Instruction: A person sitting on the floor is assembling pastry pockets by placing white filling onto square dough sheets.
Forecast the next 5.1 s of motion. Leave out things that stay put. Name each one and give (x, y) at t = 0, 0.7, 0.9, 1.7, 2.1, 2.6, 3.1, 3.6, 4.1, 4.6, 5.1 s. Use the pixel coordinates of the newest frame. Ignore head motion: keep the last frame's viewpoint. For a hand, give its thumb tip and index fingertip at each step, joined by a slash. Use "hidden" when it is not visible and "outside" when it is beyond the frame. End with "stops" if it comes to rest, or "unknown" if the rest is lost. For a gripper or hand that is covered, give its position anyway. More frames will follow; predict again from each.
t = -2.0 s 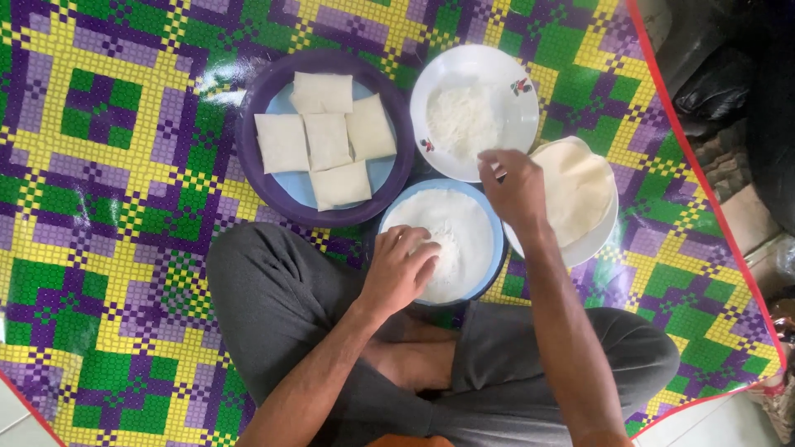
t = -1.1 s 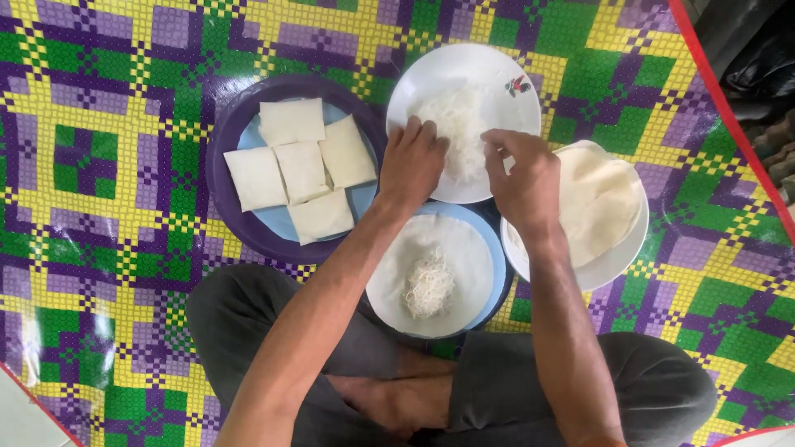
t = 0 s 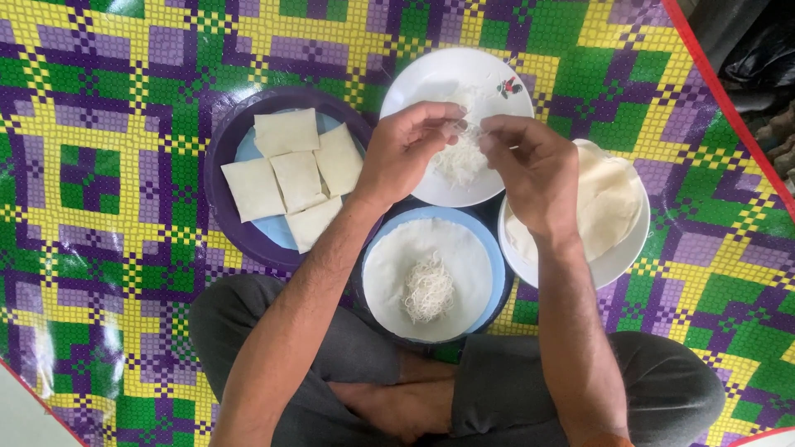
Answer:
pinch of shredded white filling: (467, 132) (461, 138) (462, 142) (469, 150) (464, 156) (471, 154) (443, 181) (419, 292) (409, 295) (410, 295) hidden
left hand: (453, 128)/(464, 113) (460, 137)/(466, 118) (459, 144)/(472, 123) (459, 139)/(473, 114) (451, 145)/(467, 121) (473, 156)/(464, 144) (428, 199)/(433, 186) (401, 300)/(414, 281) (412, 300)/(412, 288) (421, 303)/(405, 299) (413, 294)/(413, 287)
right hand: (492, 143)/(484, 128) (490, 135)/(472, 135) (470, 143)/(462, 142) (488, 141)/(469, 142) (475, 154)/(469, 151) (477, 156)/(477, 133) (465, 178)/(461, 170) (439, 299)/(421, 280) (418, 306)/(411, 290) (432, 306)/(412, 295) (433, 294)/(433, 284)

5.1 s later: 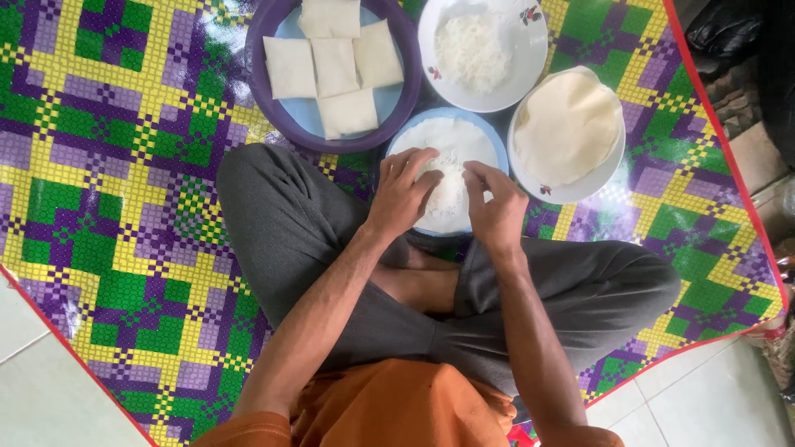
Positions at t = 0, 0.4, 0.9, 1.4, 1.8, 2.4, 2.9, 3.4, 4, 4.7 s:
left hand: (442, 181)/(441, 177) (443, 180)/(437, 183) (440, 172)/(430, 176) (413, 161)/(426, 149) (410, 163)/(425, 143) (413, 161)/(414, 161) (441, 179)/(453, 175) (454, 172)/(475, 144) (452, 180)/(480, 159) (472, 182)/(464, 184)
right hand: (468, 171)/(468, 163) (464, 177)/(464, 173) (457, 168)/(453, 169) (463, 162)/(436, 160) (457, 165)/(429, 166) (475, 170)/(453, 155) (483, 184)/(475, 174) (488, 189)/(474, 179) (481, 185)/(486, 187) (495, 177)/(489, 174)

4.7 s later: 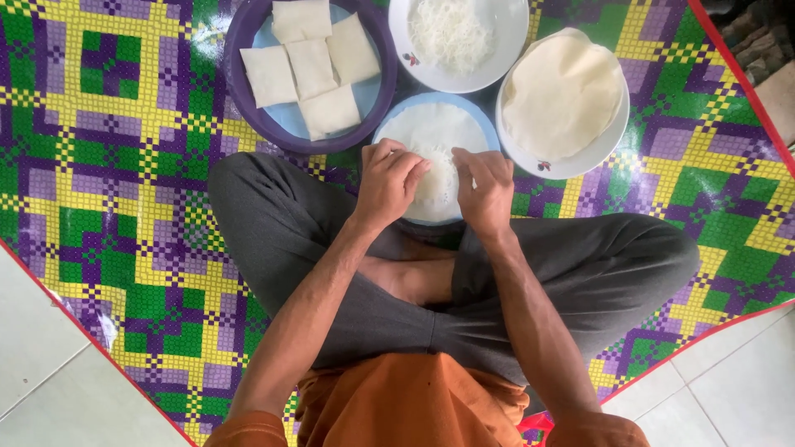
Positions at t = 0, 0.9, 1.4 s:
left hand: (434, 163)/(428, 166) (424, 177)/(423, 156) (419, 183)/(422, 165)
right hand: (461, 156)/(455, 153) (471, 174)/(485, 186) (467, 174)/(473, 175)

